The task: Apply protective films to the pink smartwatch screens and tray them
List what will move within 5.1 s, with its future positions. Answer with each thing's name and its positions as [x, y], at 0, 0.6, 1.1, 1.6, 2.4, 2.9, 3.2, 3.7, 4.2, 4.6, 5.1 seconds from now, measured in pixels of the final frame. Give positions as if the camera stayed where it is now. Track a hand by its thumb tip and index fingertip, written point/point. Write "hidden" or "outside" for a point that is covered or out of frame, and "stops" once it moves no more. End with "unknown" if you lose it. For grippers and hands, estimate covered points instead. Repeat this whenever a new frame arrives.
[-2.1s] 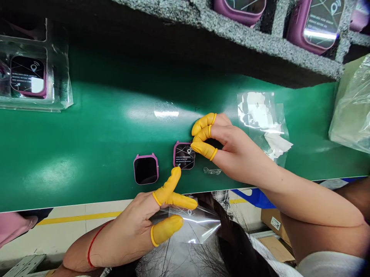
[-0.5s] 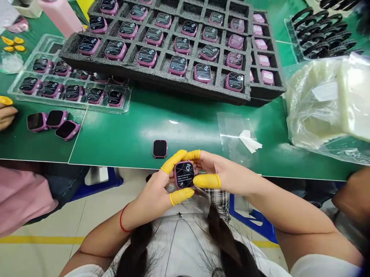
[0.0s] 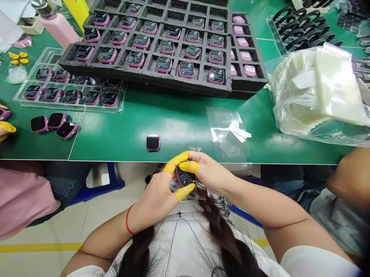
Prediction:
pink smartwatch: [185, 176] [182, 168] [181, 166] [182, 165] [180, 165] [181, 165] [184, 165] [185, 166] [180, 164] [176, 164] [173, 166]
clear film backing sheet: [195, 192] [188, 194] [193, 194] [187, 192] [185, 190] [189, 189] [190, 190] [188, 193] [187, 192] [183, 193] [184, 194]
printed protective film: [185, 176] [182, 168] [181, 166] [182, 165] [180, 165] [181, 165] [184, 165] [185, 165] [180, 163] [176, 164] [173, 165]
left hand: [190, 183]/[184, 156] [190, 179]/[181, 154] [191, 178]/[182, 153] [190, 177]/[181, 152] [188, 175]/[179, 151] [189, 175]/[180, 151] [191, 178]/[186, 153] [188, 179]/[189, 155] [187, 179]/[187, 154] [182, 178]/[180, 152] [182, 176]/[175, 151]
right hand: [175, 168]/[176, 167] [180, 182]/[183, 172] [190, 176]/[187, 171] [185, 176]/[187, 173] [184, 177]/[186, 171] [187, 174]/[184, 172] [184, 176]/[180, 167] [177, 179]/[177, 168] [173, 179]/[174, 166] [169, 178]/[170, 167] [177, 176]/[175, 169]

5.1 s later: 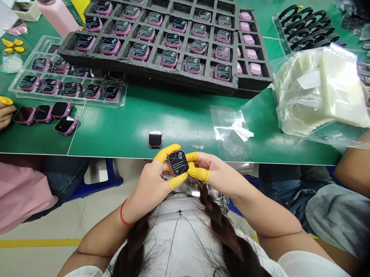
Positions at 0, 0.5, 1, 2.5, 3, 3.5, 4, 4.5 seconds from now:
pink smartwatch: [178, 163] [181, 161] [186, 168] [181, 7] stops
clear film backing sheet: [188, 192] [189, 187] [195, 196] [164, 171] [161, 169] [108, 134] [114, 125] [111, 126]
small white wiping cloth: [242, 130] [242, 130] [242, 130] hidden hidden hidden [239, 130] [231, 130]
printed protective film: [178, 162] [181, 160] [187, 168] [181, 6] stops
left hand: [186, 174]/[179, 148] [188, 172]/[181, 147] [192, 181]/[188, 150] [150, 165]/[126, 139] [139, 164]/[130, 144] [135, 153]/[138, 145] [161, 147]/[162, 131] [160, 145]/[158, 133]
right hand: [182, 173]/[179, 167] [184, 171]/[182, 164] [187, 170]/[186, 168] [198, 133]/[186, 127] [236, 118]/[229, 114] [238, 126]/[231, 126] [250, 132]/[237, 127] [230, 131]/[227, 131]

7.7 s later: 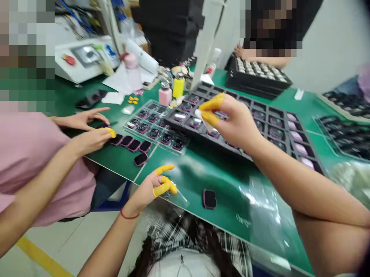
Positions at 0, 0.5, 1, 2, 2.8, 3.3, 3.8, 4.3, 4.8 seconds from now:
clear film backing sheet: [176, 200] [196, 253] [202, 245] [204, 241] hidden hidden hidden [209, 257] [222, 255]
small white wiping cloth: [199, 114] [210, 193] [203, 199] [206, 197] [203, 206] [221, 200] [215, 219] [249, 201] [244, 202]
left hand: [175, 186]/[177, 172] [205, 221]/[197, 192] [205, 214]/[202, 205] [203, 214]/[198, 207] [202, 214]/[199, 208] [203, 214]/[201, 198] [204, 214]/[202, 195] [199, 237]/[184, 192] [209, 250]/[200, 206]
right hand: [202, 112]/[196, 112] [216, 198]/[212, 196] [210, 204]/[206, 203] [214, 196]/[214, 198] [210, 206]/[209, 208] [225, 199]/[220, 198] [223, 223]/[218, 220] [255, 206]/[249, 202] [230, 244]/[229, 243]

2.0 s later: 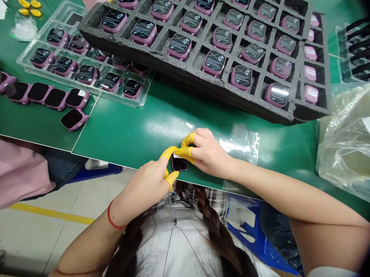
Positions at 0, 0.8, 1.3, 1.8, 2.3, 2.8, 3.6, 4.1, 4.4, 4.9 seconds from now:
clear film backing sheet: [172, 197] hidden hidden hidden [171, 215] [181, 217] [179, 200] hidden hidden hidden
small white wiping cloth: [177, 155] [173, 164] [193, 155] [186, 175] [227, 151] [221, 152] [221, 152] hidden hidden hidden
printed protective film: hidden hidden hidden hidden hidden hidden [184, 201] [181, 161] stops
left hand: [172, 172]/[169, 165] [170, 173]/[170, 166] [172, 172]/[172, 156] [172, 172]/[174, 153] [156, 202]/[142, 155] [169, 212]/[149, 173] [167, 200]/[154, 157] [174, 178]/[172, 148] [174, 175]/[174, 151] [175, 174]/[179, 154]
right hand: [182, 153]/[184, 155] [177, 164]/[178, 166] [195, 155]/[189, 154] [192, 180]/[185, 178] [232, 156]/[226, 152] [193, 203]/[193, 202] [197, 194]/[198, 200] [185, 152]/[190, 157] stops

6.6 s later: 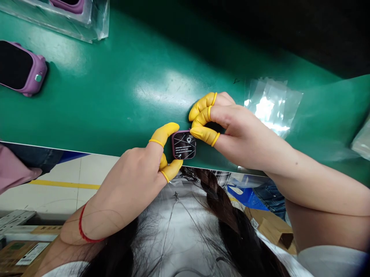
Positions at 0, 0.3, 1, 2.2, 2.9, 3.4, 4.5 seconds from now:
pink smartwatch: [18, 68] [18, 68] [18, 68] [18, 68] [18, 68] [18, 68] [206, 142]
clear film backing sheet: hidden hidden hidden hidden [131, 199] [23, 202] hidden
left hand: [174, 160]/[176, 132] [175, 160]/[170, 129] [175, 162]/[169, 130] [174, 160]/[170, 129] [136, 163]/[142, 123] outside unknown
right hand: [189, 129]/[200, 138] [192, 128]/[201, 138] [191, 128]/[200, 137] [207, 104]/[199, 119] unknown

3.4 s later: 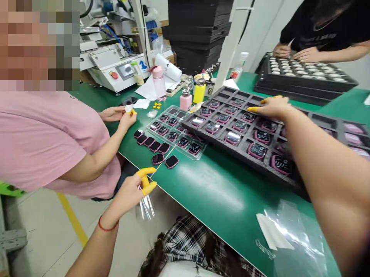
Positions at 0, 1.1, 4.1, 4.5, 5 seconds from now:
pink smartwatch: [158, 158] hidden [215, 192] [221, 197] [221, 198]
pink smartwatch: [171, 162] [237, 217] stops
clear film backing sheet: [147, 206] hidden [223, 176] [186, 165] [184, 168]
small white wiping cloth: [273, 232] hidden outside [247, 77] [184, 90]
right hand: [247, 102]/[264, 105] [237, 221]/[237, 206] outside [255, 79]/[257, 87] [188, 90]/[184, 91]

